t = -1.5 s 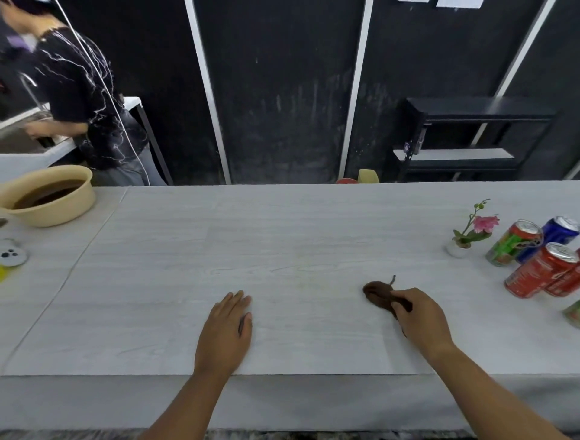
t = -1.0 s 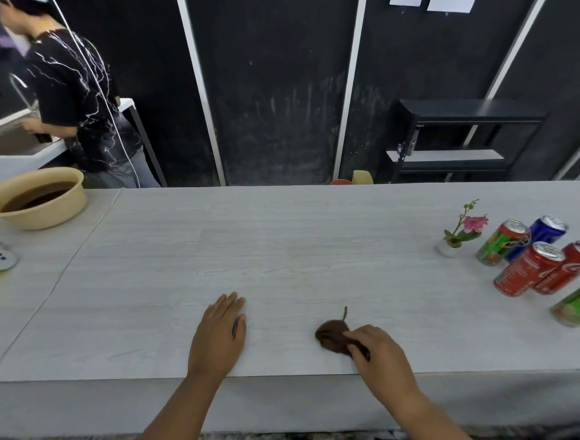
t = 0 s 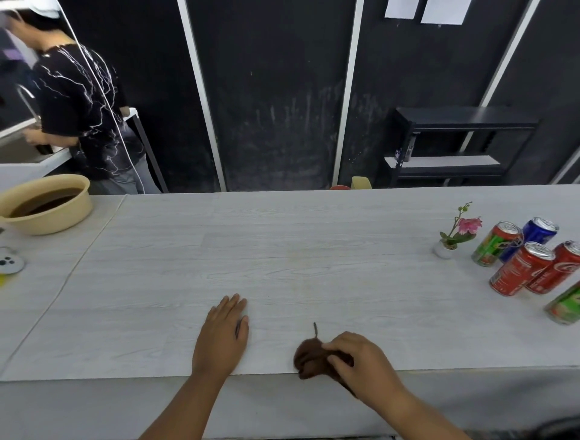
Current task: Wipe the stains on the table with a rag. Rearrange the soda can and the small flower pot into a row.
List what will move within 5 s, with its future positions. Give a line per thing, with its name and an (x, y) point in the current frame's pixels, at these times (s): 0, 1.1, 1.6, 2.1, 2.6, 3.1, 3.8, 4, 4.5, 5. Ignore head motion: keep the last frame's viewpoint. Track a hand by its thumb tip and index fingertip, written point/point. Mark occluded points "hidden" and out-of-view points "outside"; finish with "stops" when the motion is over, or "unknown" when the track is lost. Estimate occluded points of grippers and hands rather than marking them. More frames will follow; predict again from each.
brown rag: (316, 359) (303, 315) (316, 326) (334, 325) (480, 370) outside outside outside outside outside
left hand: (242, 317)/(242, 299) (246, 320)/(241, 300) (282, 325)/(274, 304) (319, 331)/(319, 327) (478, 366)/(470, 368) outside outside outside (564, 417)/(560, 385) (512, 325)/(500, 294)
right hand: (334, 355)/(325, 344) (318, 316)/(310, 305) (331, 336)/(346, 305) (353, 333)/(349, 337) (521, 390)/(507, 394) outside outside outside outside (560, 337)/outside

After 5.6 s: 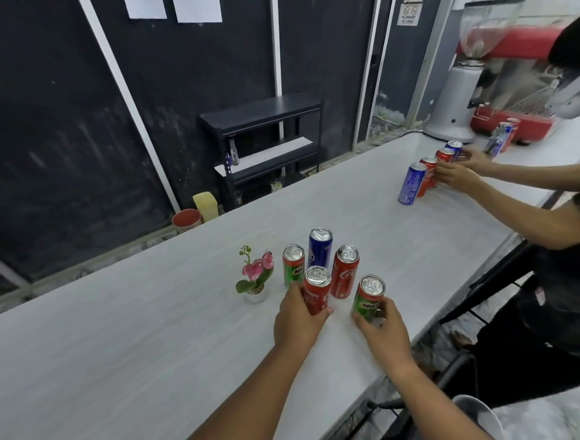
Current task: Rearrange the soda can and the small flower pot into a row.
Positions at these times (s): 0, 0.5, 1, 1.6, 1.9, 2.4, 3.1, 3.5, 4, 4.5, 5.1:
red Coca-Cola can: (316, 290) (256, 317) (101, 384) (69, 422) (59, 428) (53, 430) stops
green Milo can: (368, 298) (299, 306) (167, 354) (118, 387) (121, 385) (111, 396) stops
green Milo can: (294, 266) (294, 266) (294, 266) (294, 266) (294, 266) (294, 266) (294, 266) (294, 266) (294, 266) (295, 271) (223, 359)
red Coca-Cola can: (344, 271) (344, 271) (344, 271) (344, 271) (344, 271) (344, 271) (344, 271) (344, 271) (344, 271) (341, 273) (257, 324)
left hand: (335, 309)/(305, 284) (274, 333)/(248, 311) (128, 399)/(100, 381) outside/(65, 424) outside/(65, 428) outside/(51, 435) outside (233, 405)/(228, 380) (299, 301)/(276, 279) (305, 289)/(290, 274) (241, 379)/(221, 355)
right hand: (353, 316)/(368, 300) (286, 330)/(297, 307) (162, 387)/(170, 358) (126, 422)/(134, 383) (131, 418)/(142, 385) (116, 431)/(141, 394) (149, 428)/(169, 376) (257, 364)/(270, 334) (327, 299)/(357, 272) (326, 295)/(344, 280) (249, 357)/(263, 328)

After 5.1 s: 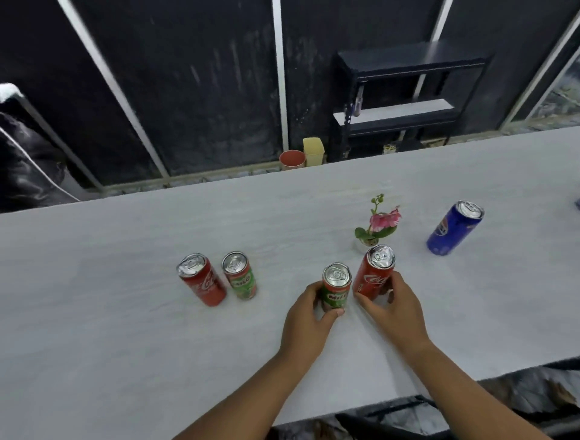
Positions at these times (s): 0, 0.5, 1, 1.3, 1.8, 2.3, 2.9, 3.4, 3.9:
green Milo can: (335, 288) (228, 323) (161, 294) (164, 288) stops
red Coca-Cola can: (373, 272) (297, 268) (286, 264) (286, 264) (284, 264) (282, 265) stops
left hand: (343, 311)/(330, 285) (239, 344)/(223, 319) (177, 315)/(162, 294) (179, 310)/(165, 290) (178, 309)/(164, 289) (178, 309)/(164, 288) (269, 355)/(264, 333) (298, 348)/(290, 330) (297, 351)/(289, 329)
right hand: (355, 297)/(375, 278) (278, 299)/(296, 279) (268, 295)/(287, 273) (269, 294)/(287, 271) (270, 294)/(289, 268) (270, 294)/(288, 270) (311, 315)/(323, 294) (428, 252)/(466, 247) (432, 241)/(458, 232)

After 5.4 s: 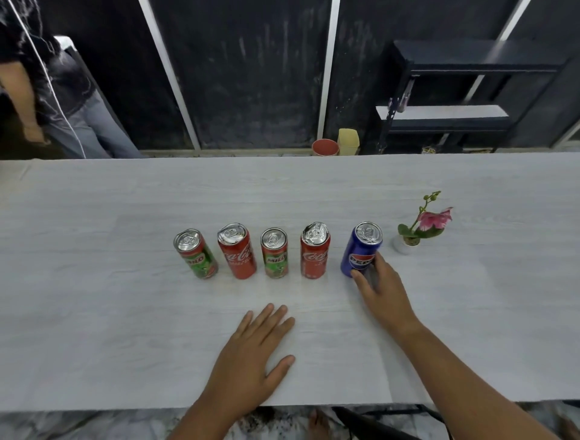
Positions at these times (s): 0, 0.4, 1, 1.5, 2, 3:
small white pot with pink flower: (414, 233) (414, 233) (414, 233) (414, 233) (417, 236) (313, 310)
left hand: (291, 354)/(291, 317) (272, 354)/(273, 320) (236, 365)/(231, 328) (276, 352)/(268, 325) (331, 339)/(324, 316) (220, 351)/(217, 326)
right hand: (353, 274)/(360, 251) (364, 281)/(381, 255) (309, 353)/(327, 318) (396, 268)/(416, 258) (402, 246)/(412, 248) (304, 328)/(317, 322)

